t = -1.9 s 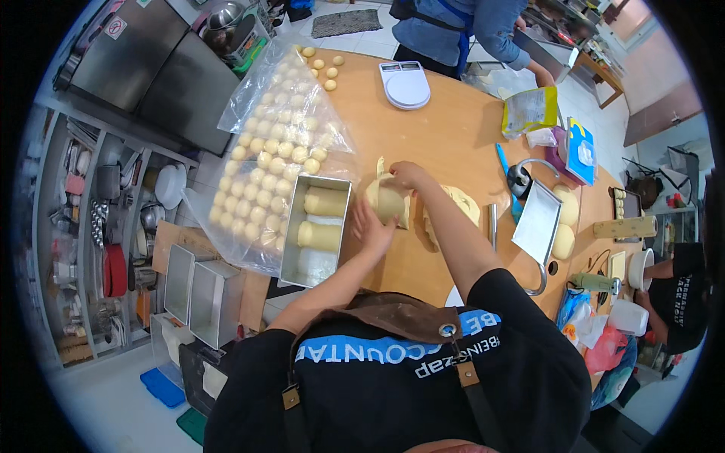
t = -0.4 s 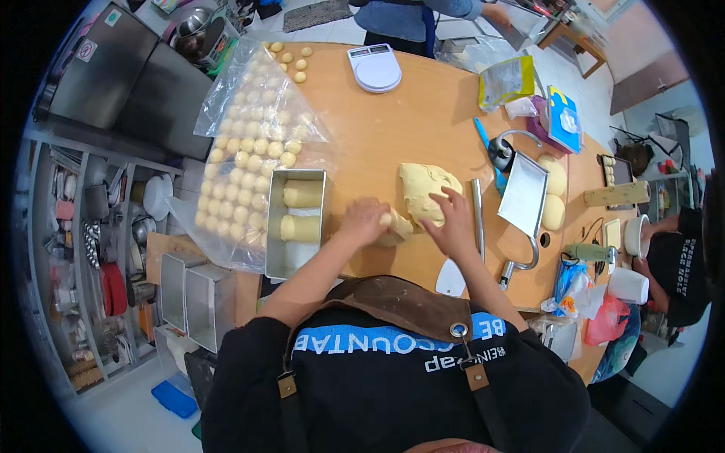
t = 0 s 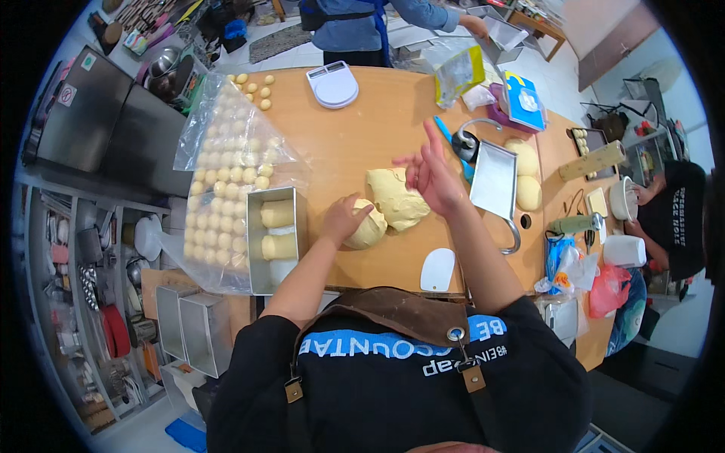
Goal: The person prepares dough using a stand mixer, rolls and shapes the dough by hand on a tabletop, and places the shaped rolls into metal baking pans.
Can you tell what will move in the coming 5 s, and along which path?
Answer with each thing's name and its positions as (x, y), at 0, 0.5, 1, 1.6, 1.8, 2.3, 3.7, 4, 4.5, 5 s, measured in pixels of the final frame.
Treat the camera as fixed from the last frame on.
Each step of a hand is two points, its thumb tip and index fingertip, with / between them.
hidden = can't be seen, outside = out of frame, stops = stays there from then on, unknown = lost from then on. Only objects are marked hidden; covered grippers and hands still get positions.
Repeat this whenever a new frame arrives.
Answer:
smaller piece of yellow dough: (365, 225) (360, 254) (356, 239) (369, 248) (369, 246) (359, 249) (388, 264) (381, 257) (350, 235) (375, 256)
left hand: (372, 208)/(357, 195) (373, 251)/(360, 245) (360, 245)/(343, 221) (374, 236)/(360, 232) (364, 235)/(347, 213) (349, 232)/(350, 233) (390, 249)/(379, 245) (378, 250)/(365, 227) (352, 229)/(337, 219) (376, 234)/(372, 233)
right hand: (420, 153)/(411, 137) (371, 270)/(373, 233) (360, 258)/(366, 221) (369, 260)/(382, 228) (380, 262)/(388, 219) (357, 256)/(362, 230) (388, 277)/(397, 240) (387, 269)/(407, 239) (355, 245)/(360, 220) (368, 263)/(380, 225)

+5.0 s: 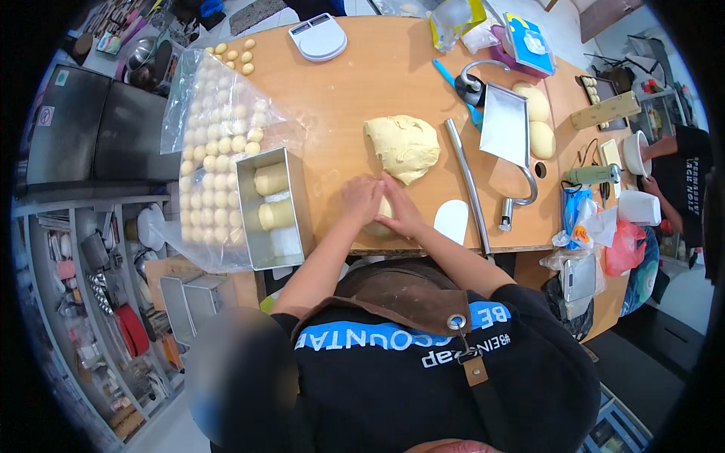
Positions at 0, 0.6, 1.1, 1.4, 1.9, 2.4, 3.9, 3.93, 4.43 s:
smaller piece of yellow dough: (381, 213) (388, 224) (356, 220) (357, 196) (362, 207) (380, 221) (404, 66) stops
left hand: (379, 189)/(375, 188) (401, 200)/(390, 186) (332, 195)/(350, 190) (355, 183)/(347, 172) (354, 186)/(356, 176) (389, 203)/(379, 191) (289, 267)/(264, 255) (286, 268)/(261, 258) (286, 281)/(267, 271)
right hand: (374, 222)/(382, 179) (388, 244)/(400, 192) (353, 258)/(369, 198) (352, 240)/(365, 180) (355, 215)/(360, 173) (377, 232)/(390, 190) (416, 70)/(436, 55) (413, 75)/(432, 58) (398, 128)/(406, 104)

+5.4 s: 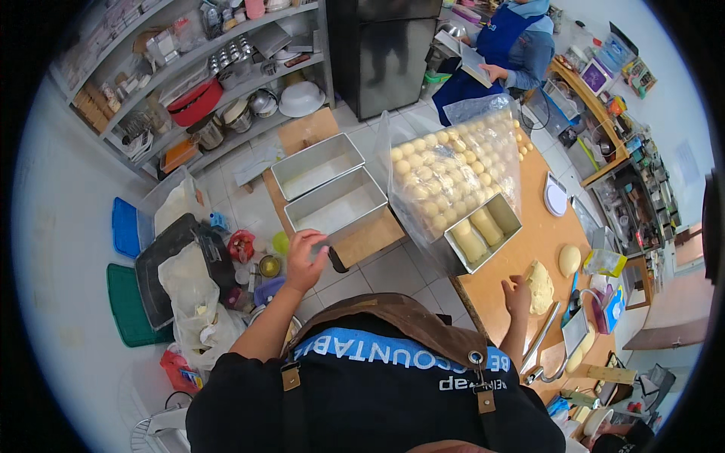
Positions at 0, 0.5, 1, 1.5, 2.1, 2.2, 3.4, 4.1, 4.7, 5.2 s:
larger piece of yellow dough: (539, 288) (539, 288) (539, 288) (541, 287) (553, 288) (553, 282) (569, 271) (538, 283) (516, 296) (532, 288)
left hand: (324, 249)/(322, 238) (387, 284)/(389, 278) (496, 331)/(515, 314) (508, 306)/(527, 293) (522, 293)/(533, 291) (531, 282)/(543, 263) (552, 297)/(554, 282) (530, 287)/(535, 266) (520, 291)/(509, 290) (542, 273)/(543, 242)
right hand: (503, 281)/(511, 276) (499, 297)/(506, 292) (510, 339)/(514, 333) (513, 308)/(533, 294) (533, 309)/(537, 302) (541, 296)/(550, 287) (592, 308)/(598, 308) (527, 298)/(537, 295) (516, 296)/(514, 299) (546, 286)/(558, 284)

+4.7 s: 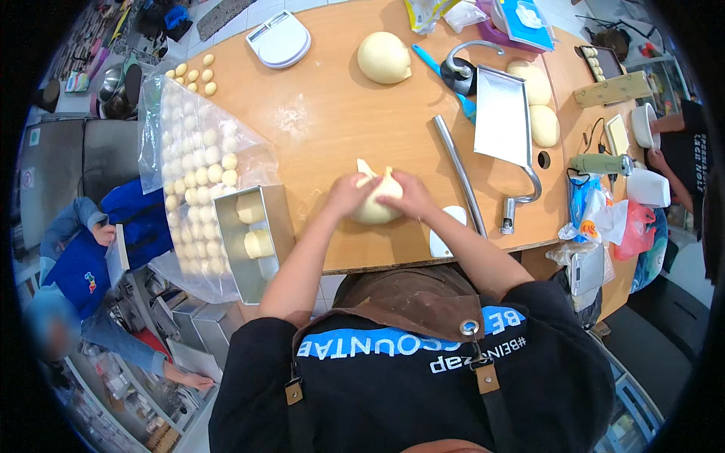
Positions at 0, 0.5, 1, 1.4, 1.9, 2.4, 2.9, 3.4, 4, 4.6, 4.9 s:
larger piece of yellow dough: (376, 197) (379, 167) (377, 160) (382, 178) (384, 153) (374, 140) (389, 175) (379, 158) (407, 193) (400, 186) (444, 132)
left hand: (377, 178)/(373, 181) (358, 154)/(316, 120) (354, 124)/(363, 121) (394, 174)/(380, 167) (378, 120)/(365, 98) (359, 114)/(361, 112) (395, 156)/(379, 141) (350, 149)/(354, 132) (424, 172)/(412, 167) (381, 164)/(385, 155) (450, 151)/(424, 107)
right hand: (376, 197)/(387, 183) (390, 142)/(406, 105) (358, 152)/(374, 120) (381, 194)/(396, 165) (397, 126)/(407, 105) (368, 122)/(374, 102) (396, 166)/(415, 134) (392, 140)/(395, 117) (427, 192)/(446, 160) (412, 168)/(406, 159) (465, 164)/(471, 116)

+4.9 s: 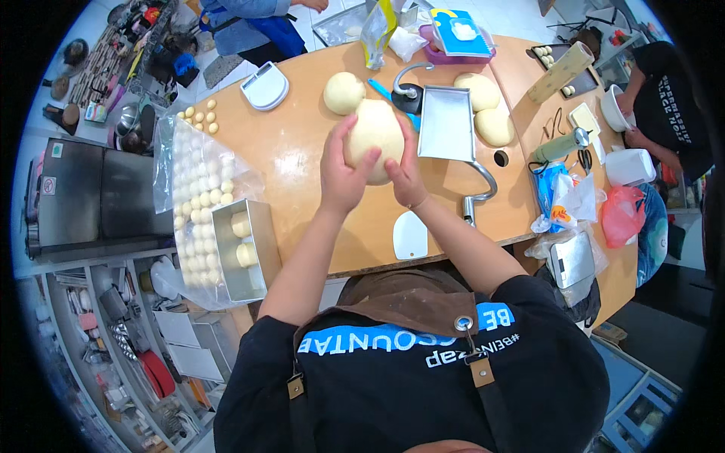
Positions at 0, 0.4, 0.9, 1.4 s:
larger piece of yellow dough: (374, 140) (373, 185) (367, 183) (367, 183)
left hand: (375, 152)/(351, 123) (384, 197)/(365, 166) (418, 231)/(401, 200) (425, 237)/(425, 227)
right hand: (387, 159)/(396, 123) (411, 198)/(415, 177) (380, 200)/(373, 196) (384, 214)/(375, 212)

